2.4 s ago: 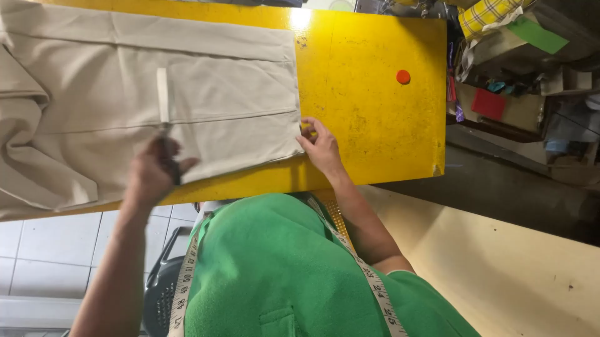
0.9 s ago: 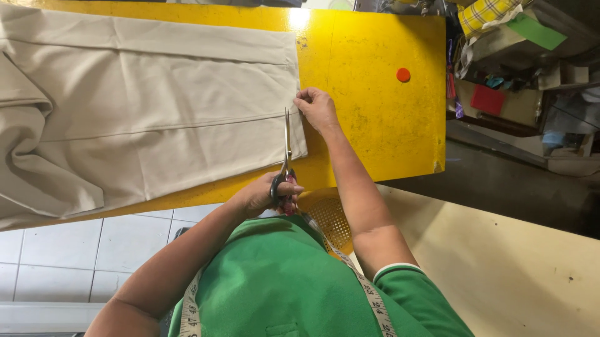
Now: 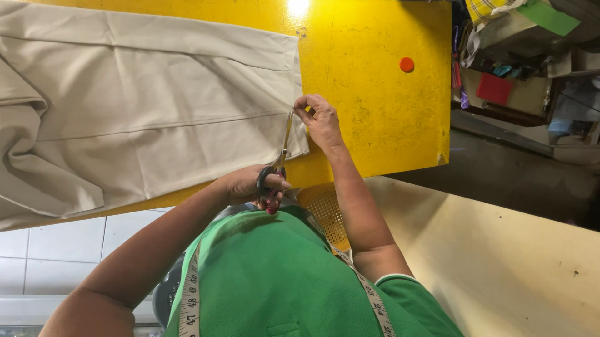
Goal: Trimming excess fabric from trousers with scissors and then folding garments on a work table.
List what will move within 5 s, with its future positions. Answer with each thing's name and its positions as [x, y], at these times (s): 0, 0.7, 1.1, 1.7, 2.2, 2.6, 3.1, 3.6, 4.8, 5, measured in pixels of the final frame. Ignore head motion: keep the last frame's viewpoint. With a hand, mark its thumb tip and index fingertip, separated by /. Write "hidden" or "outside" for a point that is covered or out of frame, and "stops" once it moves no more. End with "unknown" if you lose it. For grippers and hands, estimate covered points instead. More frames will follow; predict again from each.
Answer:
metal scissors with black and pink handles: [282, 157] [279, 158] [253, 119] [272, 94] [251, 74] [214, 74] [207, 122] [181, 126] [180, 117] [180, 116]
beige trousers: [141, 110] [141, 111] [136, 112] [132, 113] [127, 112] [120, 114] [115, 117] [101, 104] [103, 93] [105, 93]
left hand: [287, 188]/[282, 192] [283, 189]/[277, 192] [268, 163]/[256, 154] [279, 125]/[271, 109] [271, 112]/[265, 98] [261, 105]/[245, 98] [196, 153]/[186, 142] [144, 154]/[144, 153] [139, 141]/[140, 139] [137, 140]/[138, 139]
right hand: [294, 108]/[295, 108] [291, 113]/[293, 111] [294, 109]/[299, 92] [293, 105]/[292, 104] [278, 107]/[273, 95] [252, 113]/[254, 98] [258, 109]/[257, 105] [243, 116]/[242, 108] stops

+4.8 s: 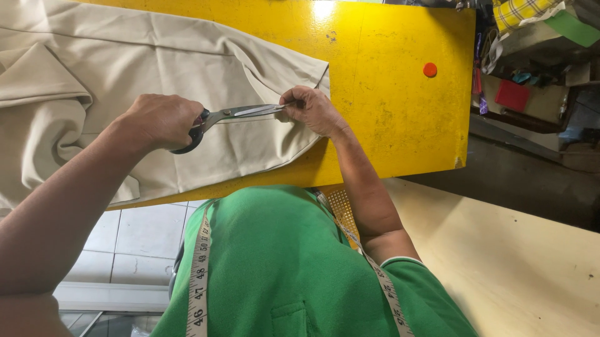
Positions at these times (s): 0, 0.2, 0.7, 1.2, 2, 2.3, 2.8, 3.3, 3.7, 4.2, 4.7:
metal scissors with black and pink handles: [224, 114] [224, 114] [223, 112] [223, 112] [226, 115] [223, 97] [287, 128] [316, 144] [323, 148] stops
beige trousers: [155, 90] [156, 90] [157, 89] [156, 90] [159, 96] [167, 94] [179, 111] [183, 110] stops
left hand: [186, 136]/[188, 135] [185, 136]/[186, 134] [185, 135]/[185, 132] [186, 136]/[185, 132] [192, 138]/[192, 134] [198, 132]/[195, 130] [293, 171]/[289, 164] [323, 176]/[321, 183] [330, 179]/[329, 188] [329, 179]/[328, 185] [326, 177]/[325, 185]
right hand: [280, 115]/[280, 108] [279, 113]/[278, 108] [278, 115]/[278, 108] [276, 115]/[277, 107] [283, 118]/[283, 111] [306, 116]/[322, 96] [322, 108]/[321, 106] [325, 106]/[326, 104] stops

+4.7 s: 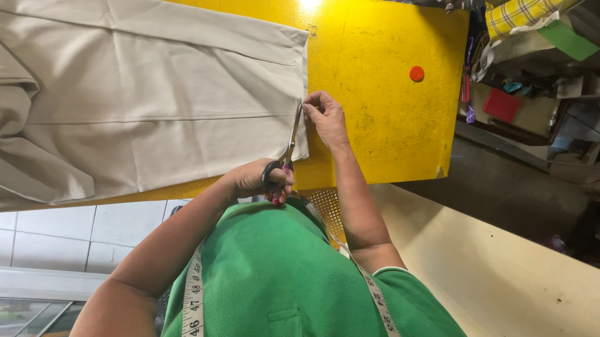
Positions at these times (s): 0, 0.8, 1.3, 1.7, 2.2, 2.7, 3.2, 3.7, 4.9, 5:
metal scissors with black and pink handles: [290, 150] [292, 148] [293, 150] [297, 149] [297, 149] [297, 147] [296, 144] [296, 141] stops
left hand: [292, 183]/[292, 191] [296, 180]/[296, 186] [295, 183]/[296, 185] [305, 183]/[303, 184] [306, 185]/[302, 187] [304, 181]/[304, 183] [301, 180]/[300, 180] [302, 177]/[302, 178] [302, 173]/[301, 174] [302, 173]/[299, 172]

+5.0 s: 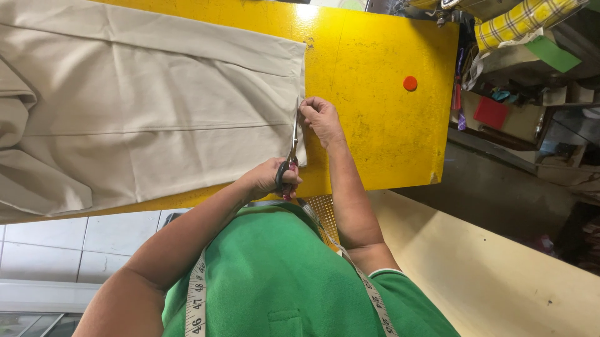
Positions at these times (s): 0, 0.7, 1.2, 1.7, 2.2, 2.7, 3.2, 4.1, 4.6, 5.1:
metal scissors with black and pink handles: [293, 146] [295, 141] [294, 135] [294, 132] [294, 132] [285, 140] [273, 148] [266, 136] stops
beige trousers: [139, 112] [138, 112] [138, 112] [137, 111] [136, 111] [131, 111] [125, 112] [113, 111] [110, 111] [109, 114]
left hand: [301, 181]/[298, 180] [304, 178]/[300, 178] [304, 171]/[301, 172] [302, 169]/[299, 170] [302, 169]/[296, 171] [291, 178]/[287, 177] [272, 189]/[269, 183] [265, 176]/[265, 170] [254, 176]/[263, 172] [256, 180]/[262, 174]
right hand: [301, 107]/[300, 106] [300, 108]/[300, 107] [300, 110]/[300, 109] [298, 110]/[299, 108] [299, 110]/[299, 108] [298, 94]/[298, 92] [286, 107]/[286, 107] [274, 112]/[273, 111] stops

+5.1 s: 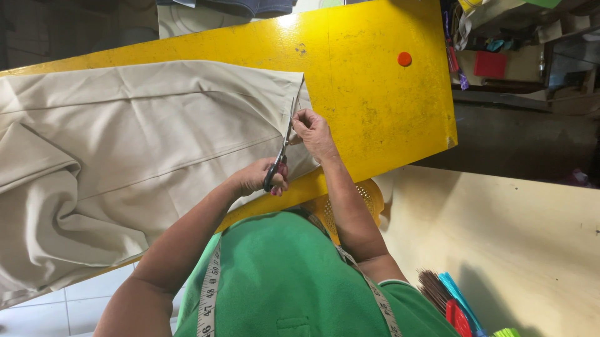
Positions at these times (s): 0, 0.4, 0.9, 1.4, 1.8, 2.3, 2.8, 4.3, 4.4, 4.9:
metal scissors with black and pink handles: [285, 144] [285, 148] [284, 145] [284, 146] [284, 145] [283, 147] [280, 145] [275, 148] [274, 148] [260, 163]
left hand: [287, 186]/[290, 180] [287, 189]/[290, 183] [286, 186]/[288, 179] [287, 187]/[290, 180] [286, 186]/[290, 180] [284, 188]/[287, 182] [280, 186]/[284, 180] [270, 188]/[271, 182] [267, 189]/[269, 183] [249, 201]/[249, 196]
right hand: [287, 124]/[287, 123] [287, 125]/[287, 124] [287, 127]/[287, 126] [288, 126]/[288, 125] [287, 127]/[288, 125] [287, 127]/[288, 125] [285, 132]/[284, 129] [288, 139]/[287, 137] [286, 141]/[286, 139] [288, 127]/[287, 126]

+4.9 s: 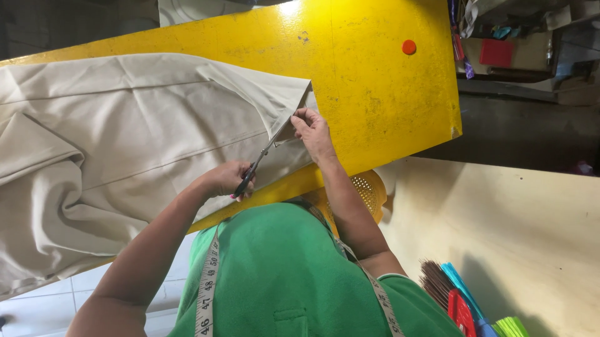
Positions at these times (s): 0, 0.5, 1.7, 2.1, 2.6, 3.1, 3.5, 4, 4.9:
metal scissors with black and pink handles: [263, 154] [254, 160] [249, 164] [243, 167] [245, 167] [255, 162] [252, 164] [252, 164] [239, 175]
beige trousers: [148, 152] [145, 152] [144, 153] [143, 153] [141, 154] [147, 152] [147, 151] [141, 153] [130, 154]
left hand: [253, 192]/[253, 187] [249, 195]/[239, 191] [243, 198]/[230, 196] [231, 202]/[223, 200] [233, 200]/[226, 195] [250, 197]/[239, 193] [243, 202]/[234, 199] [239, 202]/[231, 195] [226, 212]/[217, 200]
right hand: [292, 117]/[291, 116] [285, 128]/[285, 128] [277, 145]/[278, 142] [279, 141]/[279, 140] [273, 149]/[273, 147] [276, 151]/[276, 147] [273, 152]/[273, 150] [265, 155]/[265, 153] [266, 163]/[267, 160]

